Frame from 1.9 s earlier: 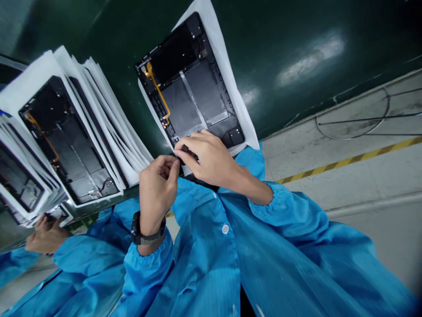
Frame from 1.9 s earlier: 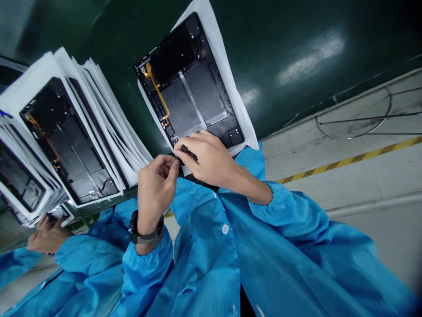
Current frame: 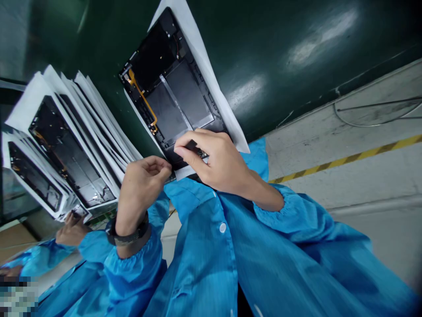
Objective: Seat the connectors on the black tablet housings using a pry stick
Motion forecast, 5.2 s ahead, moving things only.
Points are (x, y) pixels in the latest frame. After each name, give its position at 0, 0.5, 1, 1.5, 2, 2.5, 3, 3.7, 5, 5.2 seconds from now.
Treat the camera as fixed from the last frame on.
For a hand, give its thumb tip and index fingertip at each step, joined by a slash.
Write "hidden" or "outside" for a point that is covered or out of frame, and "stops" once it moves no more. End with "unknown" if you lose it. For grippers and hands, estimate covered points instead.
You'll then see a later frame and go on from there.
black pry stick: (196, 150) (195, 149) (195, 149) (176, 158) (177, 158) (175, 157) (176, 157) (185, 153) (190, 150) (190, 151)
left hand: (172, 169)/(171, 172) (172, 164)/(171, 170) (170, 163)/(169, 168) (168, 163)/(165, 168) (161, 166)/(164, 170) (162, 166)/(164, 169) (163, 166)/(164, 169) (172, 164)/(163, 168) (176, 161)/(162, 165) (176, 162)/(161, 164)
right hand: (178, 148)/(177, 156) (179, 148)/(178, 157) (178, 149)/(180, 156) (163, 159)/(167, 165) (163, 158)/(166, 163) (162, 158)/(165, 163) (164, 158)/(168, 163) (173, 153)/(179, 156) (176, 152)/(183, 154) (177, 152)/(184, 154)

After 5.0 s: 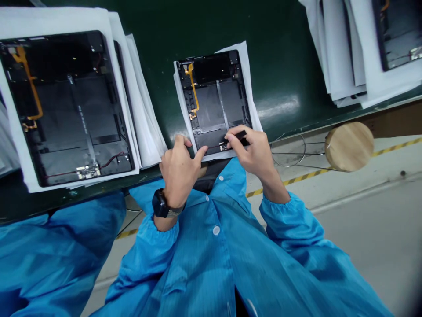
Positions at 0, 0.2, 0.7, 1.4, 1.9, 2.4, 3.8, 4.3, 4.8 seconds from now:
black pry stick: (238, 137) (238, 137) (235, 138) (232, 140) (230, 139) (229, 140) (237, 141) stops
left hand: (204, 148)/(191, 148) (204, 148)/(191, 146) (207, 146)/(199, 147) (202, 146)/(199, 147) (202, 146)/(199, 147) (202, 146)/(199, 147) stops
right hand: (226, 135)/(224, 140) (227, 135)/(226, 140) (222, 136)/(220, 141) (219, 139)/(217, 144) (215, 140)/(214, 146) (217, 139)/(215, 145) (226, 143)/(222, 148) (228, 142)/(224, 147) (228, 142)/(226, 147)

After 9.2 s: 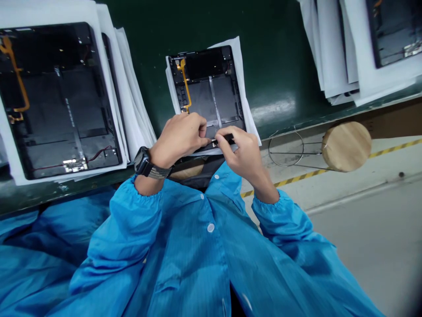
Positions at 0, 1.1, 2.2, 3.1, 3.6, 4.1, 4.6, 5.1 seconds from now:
black tablet housing on white foam sheet: (207, 99) (207, 99) (213, 105) (206, 137) (127, 138) outside (1, 91) (49, 96)
black pry stick: (226, 138) (255, 132) (258, 125) hidden hidden hidden outside outside
left hand: (207, 140)/(200, 140) (218, 148)/(221, 142) (191, 132)/(186, 126) (173, 183)/(183, 183) unknown
right hand: (219, 137)/(216, 142) (247, 129)/(244, 136) (248, 122)/(250, 130) (239, 162)/(244, 163) unknown

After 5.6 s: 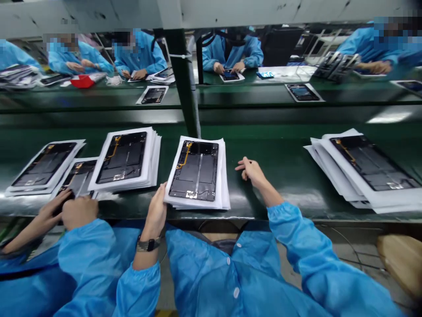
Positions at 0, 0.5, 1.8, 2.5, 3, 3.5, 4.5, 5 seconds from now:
black tablet housing on white foam sheet: (195, 170) (201, 170) (175, 171) stops
black pry stick: (250, 162) hidden hidden hidden hidden hidden hidden (331, 241)
black tablet housing on white foam sheet: (373, 162) (373, 162) (373, 162) (373, 168) (351, 174) (307, 172) (306, 174) (269, 180)
loose stack of tablet housings and foam sheets: (364, 173) (364, 173) (364, 173) (361, 178) (339, 184) (299, 183) (297, 177) (297, 177)
tall stack of tablet housings and foam sheets: (201, 179) (203, 177) (176, 178) stops
right hand: (242, 156)/(239, 162) (231, 176)/(227, 182) outside outside (394, 193)/(380, 201) (343, 191)/(342, 200) (348, 200)/(352, 210) (321, 218)/(309, 222)

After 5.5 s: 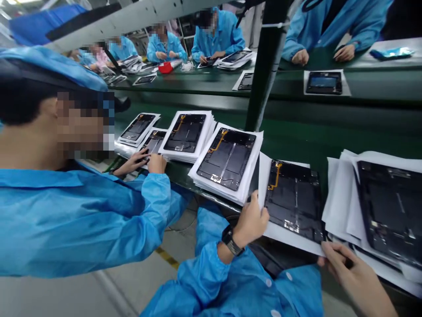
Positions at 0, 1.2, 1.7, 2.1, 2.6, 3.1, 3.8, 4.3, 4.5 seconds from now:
black pry stick: hidden (349, 263) (362, 267) (368, 256) (375, 242) (383, 229) (365, 247) hidden hidden
black tablet housing on white foam sheet: (294, 200) (300, 200) (292, 203) (290, 202) (295, 192) (317, 202) (311, 200) stops
left hand: (266, 210)/(262, 192) (281, 229)/(281, 228) (270, 230)/(270, 216) (262, 226)/(268, 213) (269, 217)/(274, 203) (309, 235)/(314, 229) (317, 245)/(330, 239) (318, 248)/(333, 242) (318, 249)/(334, 242)

